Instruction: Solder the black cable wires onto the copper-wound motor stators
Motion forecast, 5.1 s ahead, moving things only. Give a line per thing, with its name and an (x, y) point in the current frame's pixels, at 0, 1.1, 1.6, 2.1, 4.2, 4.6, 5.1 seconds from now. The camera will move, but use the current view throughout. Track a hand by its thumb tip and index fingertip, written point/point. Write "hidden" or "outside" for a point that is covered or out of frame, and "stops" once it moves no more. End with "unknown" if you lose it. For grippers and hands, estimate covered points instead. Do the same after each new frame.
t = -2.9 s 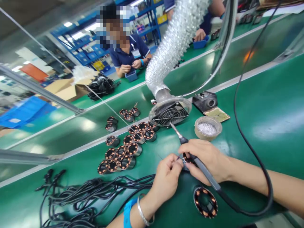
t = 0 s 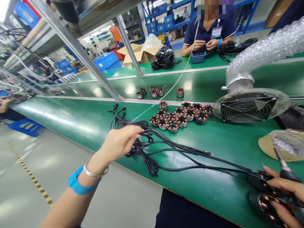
copper-wound motor stator: hidden hidden (195, 79) (202, 87) (189, 84) stops
bundle of black cables: (135, 134) (111, 95) (163, 21) (174, 64) stops
copper-wound motor stator: hidden hidden hidden hidden hidden (138, 96) (140, 87)
copper-wound motor stator: hidden hidden hidden (152, 77) (152, 77) (149, 83) (146, 71)
left hand: (138, 134)/(143, 132) (93, 88)/(96, 85) (156, 36)/(158, 31) (149, 87)/(147, 85) unknown

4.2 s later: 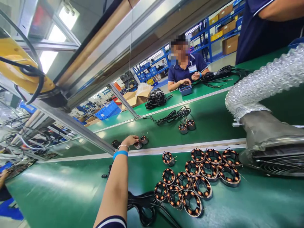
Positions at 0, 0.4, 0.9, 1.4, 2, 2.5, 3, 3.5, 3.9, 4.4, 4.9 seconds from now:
copper-wound motor stator: hidden (138, 146) (137, 141) outside outside hidden hidden hidden hidden hidden hidden
copper-wound motor stator: (144, 140) (144, 141) (136, 135) outside outside stops
thin solder wire: hidden hidden hidden hidden (257, 135) (257, 135) (221, 136) (206, 141) (212, 129) stops

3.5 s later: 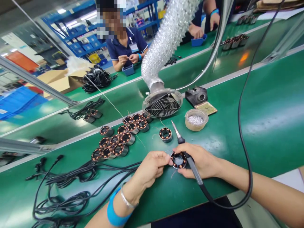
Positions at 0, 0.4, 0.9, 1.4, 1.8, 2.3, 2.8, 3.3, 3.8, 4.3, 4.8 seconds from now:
soldering iron: (190, 161) (190, 162) (191, 162) (195, 167) (188, 174) (182, 176) (171, 172) (178, 165) (179, 162) (215, 158) (210, 156)
copper-wound motor stator: (179, 160) (178, 162) (179, 164) (175, 166) (176, 167) (171, 169) (169, 168) (168, 166) (170, 163) (171, 161) (171, 161)
black power cable: (71, 204) (71, 204) (65, 215) (73, 204) (77, 198) (78, 199) (76, 199) (75, 200) (77, 199) (81, 196) (82, 193)
thin solder wire: (114, 106) (124, 99) (124, 99) (124, 99) (124, 99) (114, 100) (120, 90) (115, 98) (116, 95) (115, 100) (117, 100)
left hand: (173, 155)/(169, 165) (173, 173)/(172, 184) (132, 173)/(136, 169) (156, 173)/(155, 178) (154, 156)/(163, 156) (157, 158)/(161, 164) (164, 164)/(169, 167) (163, 160)/(161, 167) (161, 153)/(160, 158) stops
right hand: (181, 168)/(176, 154) (181, 169)/(176, 156) (180, 169)/(176, 156) (178, 170)/(175, 156) (171, 168)/(169, 167) (162, 166)/(167, 162) (161, 166)/(153, 167) (167, 158)/(159, 159) (172, 153)/(161, 150) (189, 155)/(182, 151) (186, 154)/(180, 152)

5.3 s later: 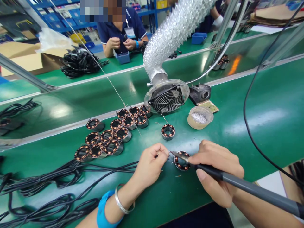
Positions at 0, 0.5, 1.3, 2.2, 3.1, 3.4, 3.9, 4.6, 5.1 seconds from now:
soldering iron: (233, 181) (235, 180) (194, 166) (194, 165) (239, 167) (237, 168) (236, 195) (248, 192) (194, 175)
thin solder wire: (114, 89) (116, 90) (117, 87) (109, 87) (115, 93) (116, 95) (120, 96) (120, 95) (123, 85)
left hand: (168, 151)/(166, 159) (168, 151)/(165, 159) (171, 153)/(167, 163) (170, 156)/(165, 162) (168, 155)/(166, 163) (169, 155)/(166, 163) (169, 156)/(166, 164) (170, 156)/(167, 164) (169, 156)/(166, 171)
right hand: (200, 170)/(189, 165) (205, 170)/(194, 162) (175, 154)/(166, 153) (179, 159)/(173, 152) (209, 163)/(203, 157) (207, 164)/(201, 159) (208, 179)/(197, 176) (213, 175)/(209, 163) (178, 161)/(169, 160)

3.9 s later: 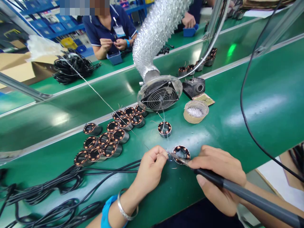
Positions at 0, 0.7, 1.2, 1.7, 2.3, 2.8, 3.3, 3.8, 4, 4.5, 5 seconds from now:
soldering iron: (230, 186) (240, 182) (190, 170) (191, 179) (199, 173) (199, 170) (193, 169) (203, 170) (233, 188) (245, 180) (243, 200)
black power cable: (64, 206) (63, 206) (64, 207) (63, 209) (63, 208) (64, 207) (72, 205) (65, 207) stops
thin solder wire: (102, 98) (102, 97) (103, 88) (94, 92) (94, 95) (93, 92) (92, 93) (92, 95) (97, 94) (100, 95) (102, 97)
left hand: (166, 153)/(164, 161) (167, 153)/(165, 161) (166, 153)/(164, 168) (167, 153)/(166, 165) (167, 154)/(167, 166) (167, 154)/(168, 166) (167, 153)/(166, 166) (166, 153)/(168, 165) (168, 153)/(168, 166) stops
right hand: (203, 173)/(191, 171) (208, 168)/(201, 157) (175, 157)/(165, 158) (180, 163)/(168, 162) (180, 164)/(175, 157) (184, 159)/(178, 156) (179, 161)/(172, 154) (185, 159)/(178, 154) (202, 169)/(192, 155) (212, 170)/(205, 166) (208, 182)/(199, 176)

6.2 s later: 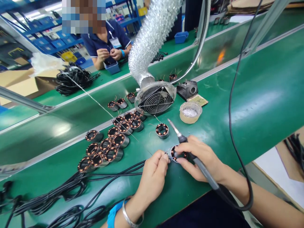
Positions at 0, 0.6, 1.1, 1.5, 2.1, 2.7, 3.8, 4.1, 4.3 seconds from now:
soldering iron: (199, 163) (191, 159) (187, 159) (184, 162) (194, 143) (185, 146) (187, 150) stops
copper-wound motor stator: (178, 154) (176, 155) (173, 152) (174, 162) (190, 179) stops
copper-wound motor stator: (162, 131) (162, 131) (162, 131) (162, 131) (164, 132) (173, 144) (176, 146) stops
black power cable: (71, 213) (78, 210) (77, 212) (78, 214) (59, 221) stops
thin solder wire: (97, 103) (87, 99) (98, 89) (105, 95) stops
left hand: (167, 154)/(167, 165) (164, 152)/(163, 159) (168, 153)/(169, 161) (170, 178)/(174, 160) (155, 132)/(161, 134) (162, 146)/(161, 153) (166, 147)/(164, 158) (163, 142)/(159, 148) (166, 137)/(163, 146)
right hand: (181, 156)/(177, 151) (177, 155)/(171, 151) (174, 153)/(166, 149) (175, 155)/(167, 151) (178, 149)/(176, 139) (175, 153)/(170, 141) (179, 154)/(172, 145) stops

